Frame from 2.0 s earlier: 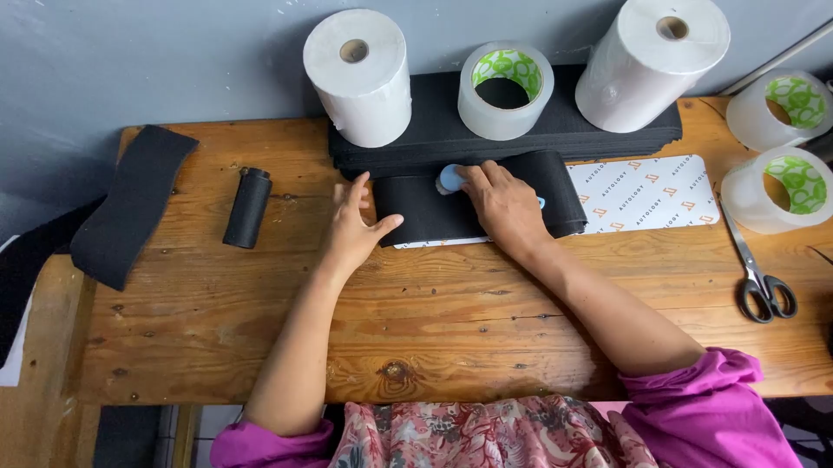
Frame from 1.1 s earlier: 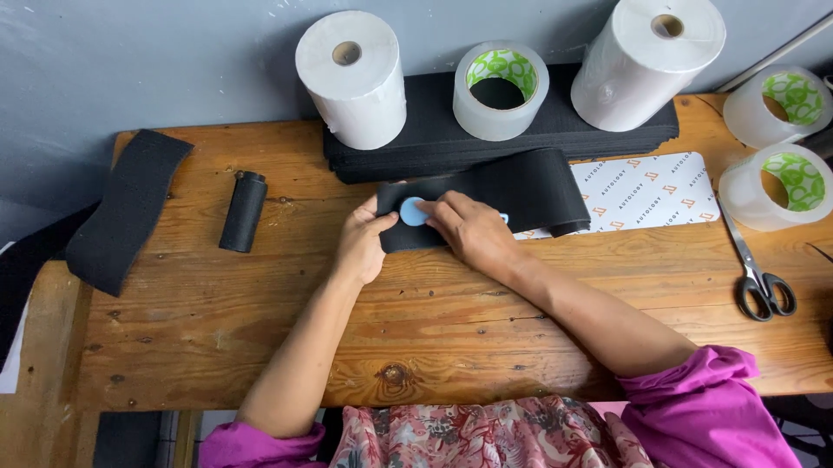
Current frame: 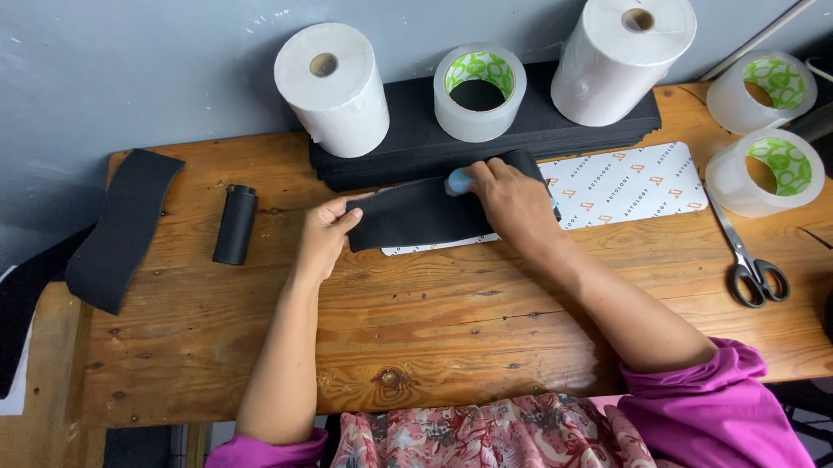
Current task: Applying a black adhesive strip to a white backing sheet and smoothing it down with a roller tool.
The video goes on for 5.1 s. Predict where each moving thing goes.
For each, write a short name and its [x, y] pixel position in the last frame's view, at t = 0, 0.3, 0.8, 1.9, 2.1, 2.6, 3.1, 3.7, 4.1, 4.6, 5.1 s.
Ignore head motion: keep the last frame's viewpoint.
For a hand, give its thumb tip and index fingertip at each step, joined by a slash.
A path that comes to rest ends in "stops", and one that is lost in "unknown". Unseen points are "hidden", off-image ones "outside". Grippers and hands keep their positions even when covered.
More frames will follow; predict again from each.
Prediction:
long black strip: [442, 212] [428, 219] [425, 224] [400, 236] [410, 238] [433, 204] [441, 185] [457, 213] [465, 179] [450, 188] [454, 202]
light blue brush tool: [461, 182] [482, 185] [540, 174] [563, 161] stops
left hand: [366, 207]/[369, 191] [340, 207]/[350, 192] [323, 205]/[334, 192] [334, 205]/[344, 196] [329, 202]/[334, 192] [312, 194]/[311, 186] [307, 191]/[304, 184] [296, 194]/[295, 183] [286, 188]/[275, 189] [280, 195]/[267, 191] [303, 198]/[294, 180]
right hand: [471, 184]/[476, 176] [493, 184]/[496, 180] [548, 171]/[546, 160] [460, 249]/[458, 224] [482, 241]/[484, 232] [522, 211]/[511, 137] [569, 207]/[547, 182] [602, 215]/[584, 183] [618, 182]/[639, 180] [621, 179]/[633, 186] [613, 181]/[613, 173]

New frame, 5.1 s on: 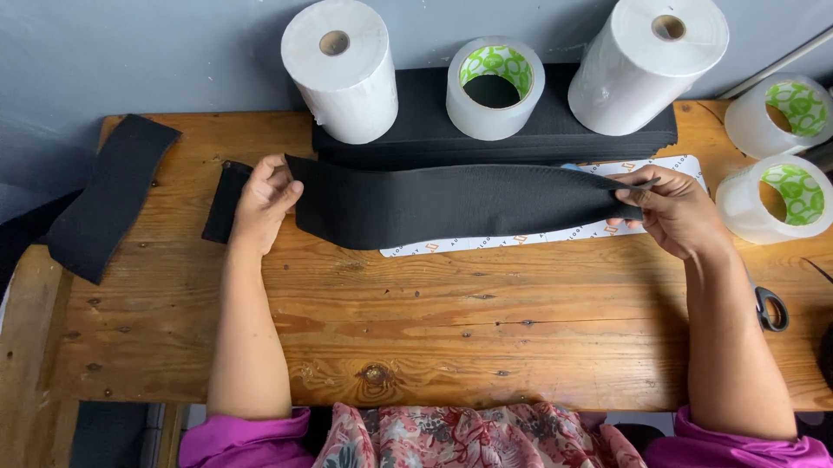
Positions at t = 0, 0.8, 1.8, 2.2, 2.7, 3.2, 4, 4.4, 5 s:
long black strip: [456, 203] [464, 198] [463, 214] [464, 218] [457, 221] stops
left hand: [300, 183]/[293, 163] [297, 194]/[286, 183] [306, 216]/[321, 194] [371, 225]/[369, 188] [398, 237]/[413, 198] [405, 241]/[431, 203] [405, 233]/[435, 209] [405, 234]/[433, 210] [397, 239]/[440, 212]
right hand: [620, 196]/[622, 188] [642, 200]/[642, 190] [637, 214]/[624, 204] [611, 201]/[612, 205] [608, 202]/[605, 208] [616, 220]/[599, 211] [512, 248]/[500, 213] [516, 256]/[493, 220] [496, 258]/[491, 206]

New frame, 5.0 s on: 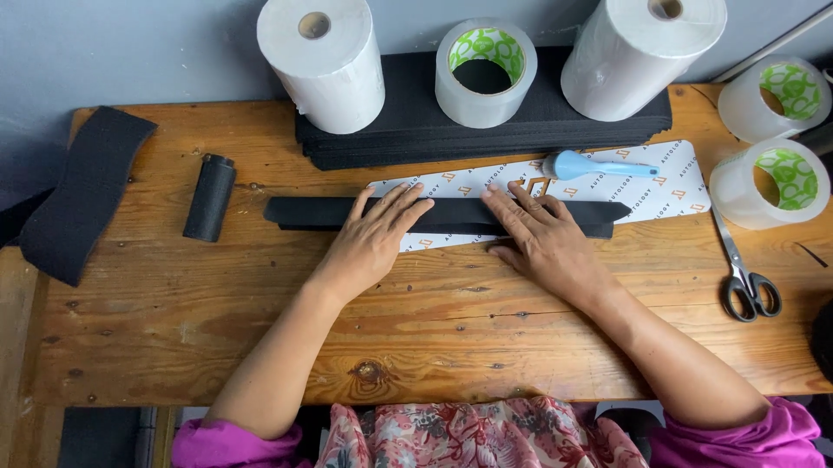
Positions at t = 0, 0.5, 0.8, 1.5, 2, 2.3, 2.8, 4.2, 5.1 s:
left hand: [388, 232]/[432, 203] [387, 237]/[439, 212] [391, 238]/[439, 213] [391, 239]/[435, 211] [362, 240]/[345, 179] [363, 239]/[343, 179] [414, 244]/[420, 203] [398, 235]/[435, 221] [388, 230]/[423, 216]
right hand: [490, 249]/[484, 196] [494, 258]/[477, 211] [491, 257]/[475, 209] [459, 264]/[446, 206] [459, 260]/[446, 205] [460, 261]/[448, 204] [459, 264]/[448, 204] [456, 271]/[446, 208] [486, 267]/[498, 188]

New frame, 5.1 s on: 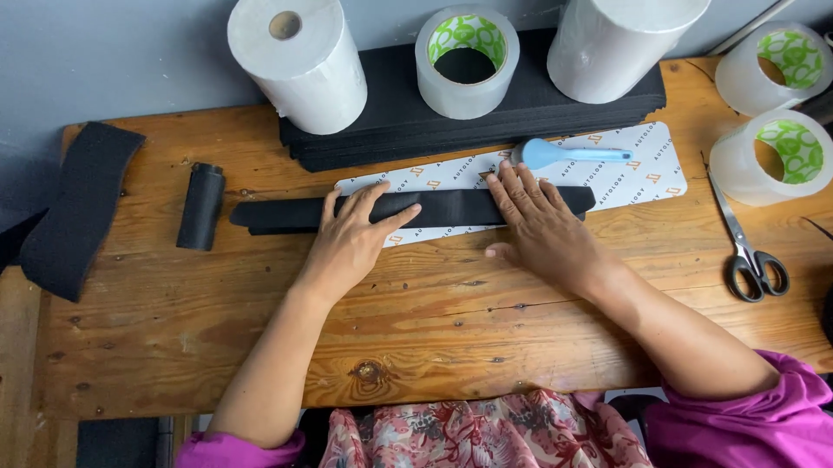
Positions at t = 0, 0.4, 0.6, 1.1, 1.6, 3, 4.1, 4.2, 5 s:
left hand: [381, 228]/[415, 211] [377, 224]/[407, 211] [377, 222]/[405, 211] [374, 220]/[403, 205] [356, 225]/[404, 199] [378, 221]/[405, 201] [380, 210]/[409, 192] stops
right hand: [483, 259]/[490, 178] [481, 257]/[480, 180] [520, 222]/[498, 183] [581, 186]/[546, 169] [536, 216]/[527, 167] [467, 238]/[457, 182] [465, 216]/[462, 175] [466, 211]/[460, 176] [466, 210]/[460, 173]

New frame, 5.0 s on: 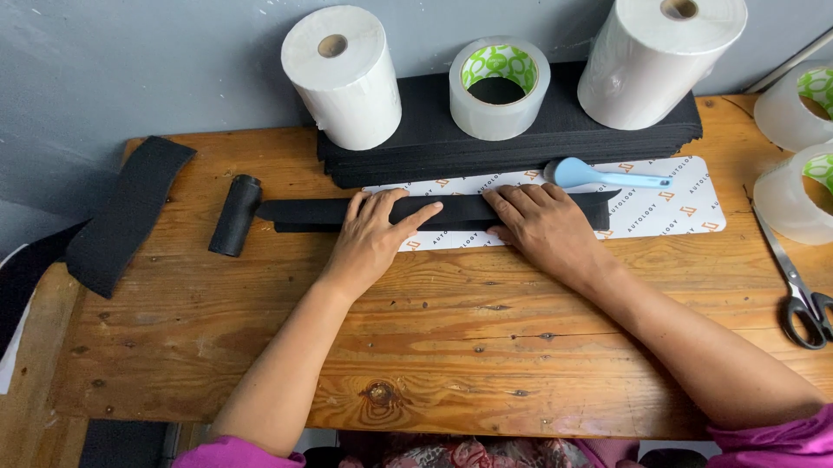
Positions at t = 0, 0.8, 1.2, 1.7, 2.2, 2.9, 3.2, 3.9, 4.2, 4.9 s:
long black strip: [449, 213] [450, 211] [452, 213] [457, 209] [465, 213] [479, 236] [501, 226] [507, 223] stops
left hand: [411, 228]/[435, 208] [398, 230]/[410, 189] [407, 238]/[411, 184] [414, 243]/[414, 182] [428, 255]/[418, 187] [425, 251]/[431, 217] [405, 243]/[400, 203] [380, 229]/[376, 208] [370, 221]/[370, 215] [363, 216]/[361, 207]
right hand: [491, 229]/[486, 192] [493, 230]/[491, 181] [497, 234]/[493, 172] [503, 233]/[494, 167] [518, 213]/[517, 196] [505, 257]/[493, 211] [527, 222]/[529, 219] [523, 222]/[532, 219] [525, 217]/[535, 217] [536, 214]/[538, 211]

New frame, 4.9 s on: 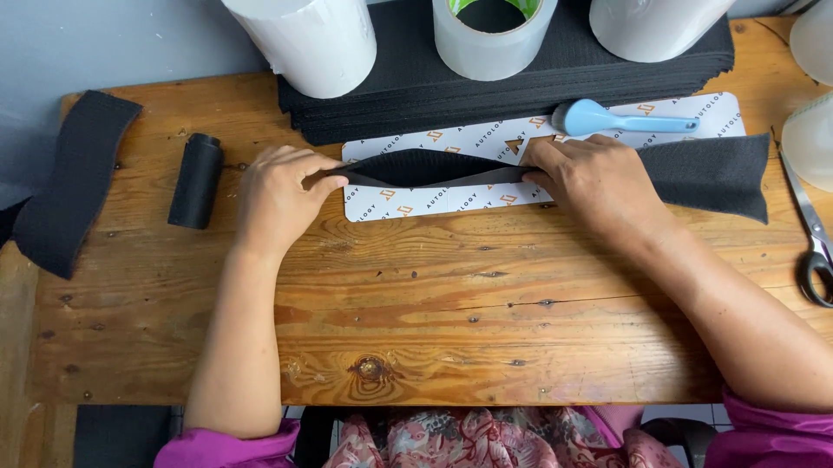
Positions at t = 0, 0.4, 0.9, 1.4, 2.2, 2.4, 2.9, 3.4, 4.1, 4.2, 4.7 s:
long black strip: [501, 174] [494, 189] [476, 204] [478, 201] [459, 199] [460, 196] [456, 180] [450, 185] [441, 168] stops
left hand: [340, 178]/[337, 168] [393, 215]/[389, 150] [383, 215]/[384, 190] [403, 216]/[396, 197] [407, 219]/[403, 182] [406, 212]/[401, 189] [387, 202]/[379, 178] [393, 207]/[390, 177] [376, 194]/[365, 161] [376, 194]/[364, 167] [373, 193]/[361, 166]
right hand: [537, 169]/[539, 166] [508, 185]/[515, 188] [493, 223]/[491, 182] [497, 202]/[502, 195] [510, 195]/[515, 191] [507, 196]/[512, 190] [544, 196]/[545, 169] [530, 200]/[530, 165] [562, 173]/[571, 158] [564, 172]/[573, 157] [583, 172]/[595, 157]

